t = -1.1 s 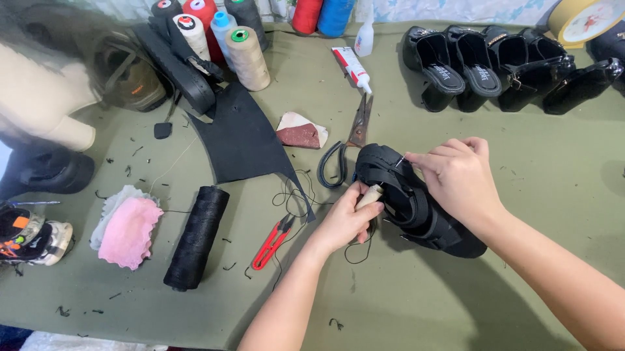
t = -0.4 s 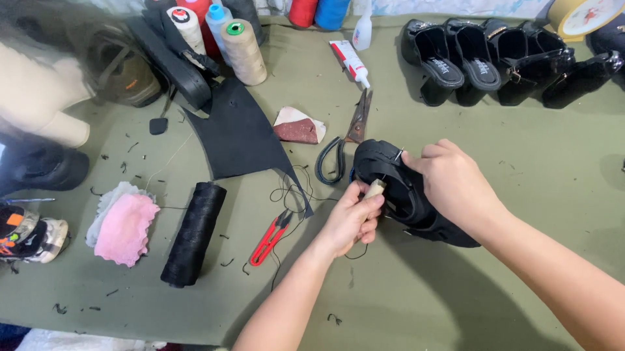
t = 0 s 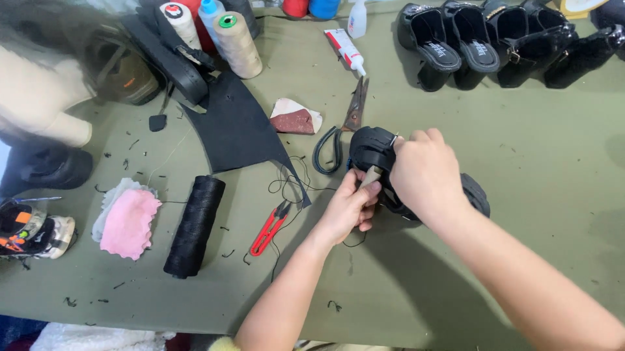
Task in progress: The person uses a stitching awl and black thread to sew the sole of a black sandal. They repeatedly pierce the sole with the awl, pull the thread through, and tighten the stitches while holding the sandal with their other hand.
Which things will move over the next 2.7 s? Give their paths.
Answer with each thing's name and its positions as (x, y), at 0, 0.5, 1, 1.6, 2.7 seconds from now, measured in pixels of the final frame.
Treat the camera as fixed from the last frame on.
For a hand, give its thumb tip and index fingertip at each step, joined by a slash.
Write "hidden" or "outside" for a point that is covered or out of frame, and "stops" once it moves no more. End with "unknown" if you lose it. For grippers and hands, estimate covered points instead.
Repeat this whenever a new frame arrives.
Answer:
wooden-handled stitching awl: (368, 180) (368, 182) (367, 183) (368, 187) (365, 198)
left hand: (379, 184)/(370, 181) (377, 181)/(372, 183) (372, 182)/(374, 198) (370, 183)/(374, 198) (366, 196)/(370, 213)
right hand: (400, 149)/(403, 154) (392, 177)/(402, 146) (396, 172)/(406, 147) (397, 170)/(400, 146) (387, 170)/(390, 148)

